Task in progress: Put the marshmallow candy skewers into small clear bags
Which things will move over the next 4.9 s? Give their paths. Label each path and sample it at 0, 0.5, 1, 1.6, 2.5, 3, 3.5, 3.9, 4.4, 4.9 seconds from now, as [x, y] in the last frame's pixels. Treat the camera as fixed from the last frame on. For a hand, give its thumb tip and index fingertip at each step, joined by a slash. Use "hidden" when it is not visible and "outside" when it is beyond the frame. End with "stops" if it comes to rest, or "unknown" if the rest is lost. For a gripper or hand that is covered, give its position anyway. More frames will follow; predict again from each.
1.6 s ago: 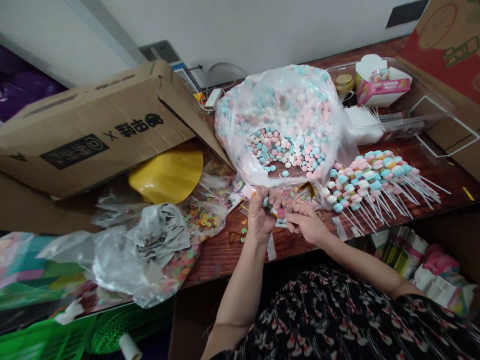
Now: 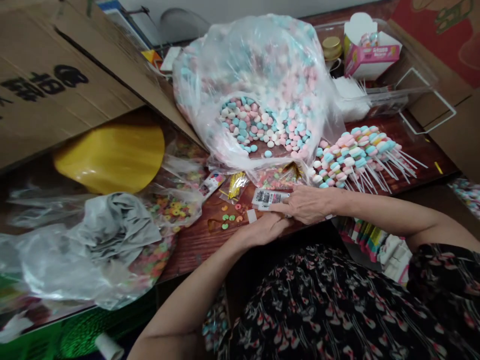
pastel marshmallow skewer: hidden hidden hidden [169, 245] [239, 189] [271, 175] [271, 178] [275, 182] [299, 204] [321, 256]
small clear printed bag: hidden hidden hidden [166, 239] [238, 184] [272, 170] [272, 173] [277, 176] [303, 202] [327, 258]
gold twist tie: hidden hidden hidden hidden hidden [278, 193] [265, 198] [268, 202] [278, 207] [293, 218]
left hand: [293, 224]/[286, 234] [284, 219]/[283, 223] [278, 229]/[283, 234] [180, 264]/[185, 263] [243, 208]/[245, 213] [270, 196]/[270, 200] [269, 201]/[272, 206] [268, 202]/[271, 212] [281, 216]/[283, 221] [293, 249]/[287, 252]
right hand: [289, 214]/[275, 212] [288, 212]/[270, 200] [288, 227]/[289, 225] [208, 228]/[205, 229] [247, 213]/[250, 205] [284, 198]/[280, 202] [274, 200]/[263, 203] [275, 206]/[276, 207] [283, 216]/[292, 217] [301, 241]/[298, 243]

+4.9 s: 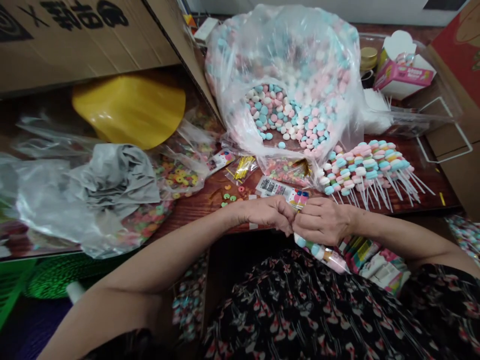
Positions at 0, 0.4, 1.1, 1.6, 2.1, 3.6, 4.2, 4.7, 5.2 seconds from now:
pastel marshmallow skewer: [318, 251] [299, 231] [274, 197] hidden hidden hidden hidden hidden hidden
small clear printed bag: [323, 254] [302, 234] [273, 203] hidden hidden hidden hidden hidden hidden
gold twist tie: [298, 209] [290, 204] [279, 178] hidden hidden hidden hidden hidden hidden
pastel marshmallow skewer: hidden hidden hidden hidden hidden hidden hidden [383, 166] [304, 188]
small clear printed bag: hidden hidden hidden [274, 198] [274, 198] [289, 186] [288, 189] [286, 191] [281, 192]
left hand: [292, 238]/[285, 240] [289, 206]/[286, 209] [273, 178]/[285, 175] [234, 242]/[246, 231] [232, 237]/[241, 230] [275, 196]/[279, 193] [275, 190]/[277, 193] [272, 193]/[271, 197] [273, 193]/[267, 197]
right hand: [300, 233]/[297, 234] [293, 210]/[298, 209] [289, 181]/[285, 186] [237, 235]/[249, 238] [278, 196]/[273, 200] [381, 185]/[377, 180] [371, 184]/[370, 185] [388, 190]/[385, 186] [328, 193]/[325, 195]

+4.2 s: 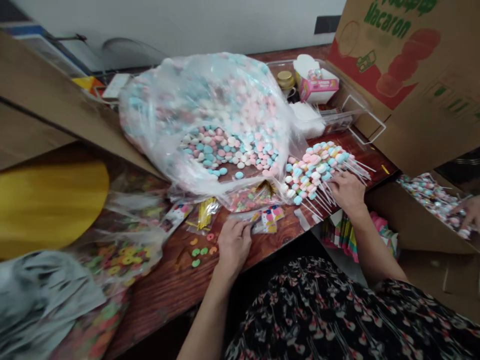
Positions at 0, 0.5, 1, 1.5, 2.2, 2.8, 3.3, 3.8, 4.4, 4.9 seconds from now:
pastel marshmallow skewer: hidden [332, 167] [276, 210] [273, 216] [272, 220] [275, 224] [273, 231] [273, 237] [267, 230] [261, 227]
small clear printed bag: [259, 219] [258, 222] [253, 225] [254, 226] [255, 226] [261, 238] [263, 240] [264, 251] [250, 236] [246, 231]
left hand: [250, 223]/[253, 224] [248, 226]/[249, 231] [249, 226]/[244, 233] [250, 229]/[249, 233] [259, 232]/[255, 223] [267, 243]/[277, 229] [277, 251]/[278, 222] [283, 267]/[286, 233] [254, 236]/[264, 206] [259, 232]/[262, 202]
right hand: [333, 182]/[333, 182] [343, 186]/[340, 182] [299, 206]/[298, 208] [296, 207]/[295, 210] [291, 211]/[290, 212] [292, 210]/[291, 213] [288, 222]/[290, 220] [289, 224]/[291, 224] [284, 228]/[286, 231] [279, 225]/[277, 229]

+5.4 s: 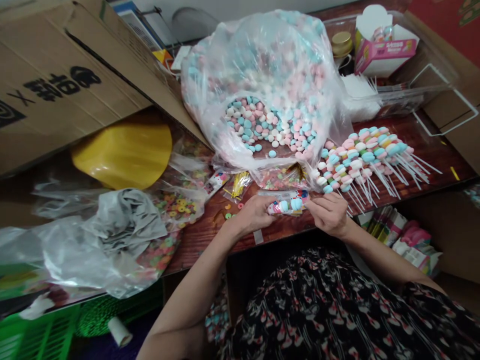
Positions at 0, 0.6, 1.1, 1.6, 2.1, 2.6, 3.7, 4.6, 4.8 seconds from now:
pastel marshmallow skewer: [287, 206] [290, 205] [288, 209] [290, 212] [290, 206] [288, 217] [292, 198] [275, 199] [278, 199]
small clear printed bag: [271, 209] [274, 209] [273, 209] [276, 214] [276, 208] [277, 219] [273, 198] [260, 192] [261, 195]
left hand: [277, 214]/[279, 214] [277, 213]/[278, 213] [286, 221]/[283, 217] [292, 228]/[288, 220] [273, 211]/[281, 204] [296, 239]/[291, 223] [288, 228]/[289, 222] [248, 176]/[264, 192] [248, 175]/[263, 193]
right hand: [311, 206]/[304, 206] [312, 205]/[306, 205] [314, 213]/[303, 211] [313, 215]/[303, 214] [311, 205]/[308, 209] [310, 214]/[303, 214] [307, 203]/[303, 205] [289, 206]/[288, 215] [296, 203]/[291, 206]

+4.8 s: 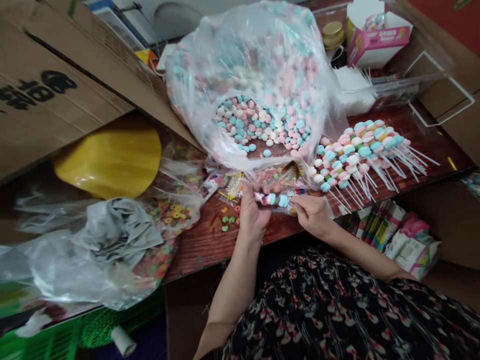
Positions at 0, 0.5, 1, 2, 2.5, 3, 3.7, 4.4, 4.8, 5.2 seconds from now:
pastel marshmallow skewer: [275, 200] [269, 206] [272, 202] [266, 200] [266, 203] [263, 207] [262, 205] [260, 205] [260, 207] [254, 202]
small clear printed bag: [257, 197] [252, 200] [254, 195] [246, 195] [248, 196] [247, 198] [241, 199] [237, 199] [236, 200] [236, 196]
left hand: [242, 178]/[258, 195] [240, 186]/[258, 198] [252, 190]/[269, 192] [234, 195]/[250, 195] [244, 198]/[255, 194] [245, 198]/[257, 195] [242, 199]/[252, 195] [218, 198]/[238, 187] [228, 200]/[247, 195] [246, 206]/[267, 198]
right hand: [293, 204]/[289, 206] [289, 212]/[287, 216] [290, 209]/[291, 216] [287, 209]/[287, 215] [283, 213]/[285, 221] [279, 219]/[278, 221] [276, 217]/[281, 227] [281, 214]/[283, 223] [281, 216]/[283, 225] [272, 215]/[281, 228]

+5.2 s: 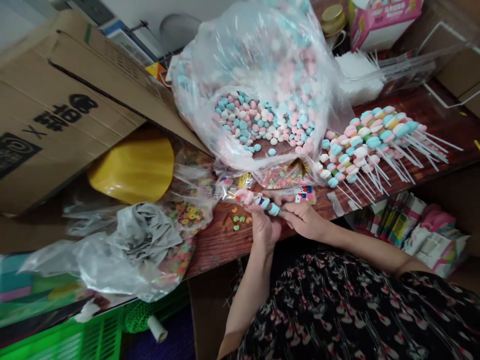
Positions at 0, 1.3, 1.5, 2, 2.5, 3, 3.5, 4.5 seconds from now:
pastel marshmallow skewer: [260, 201] [268, 207] [267, 207] [274, 206] [273, 211] [267, 208] [249, 215] [251, 209]
small clear printed bag: [242, 196] [246, 204] [245, 204] [251, 201] [250, 203] [240, 203] [223, 214] [225, 213]
left hand: [251, 205]/[273, 196] [229, 194]/[252, 202] [234, 196]/[252, 203] [240, 189]/[260, 196] [244, 196]/[264, 203] [239, 196]/[256, 205] [217, 212]/[245, 213] [216, 207]/[235, 212]
right hand: [279, 213]/[289, 226] [292, 210]/[290, 213] [291, 211]/[290, 215] [298, 204]/[292, 203] [289, 217]/[290, 222] [291, 208]/[289, 211] [264, 215]/[278, 227] [279, 207]/[275, 210]

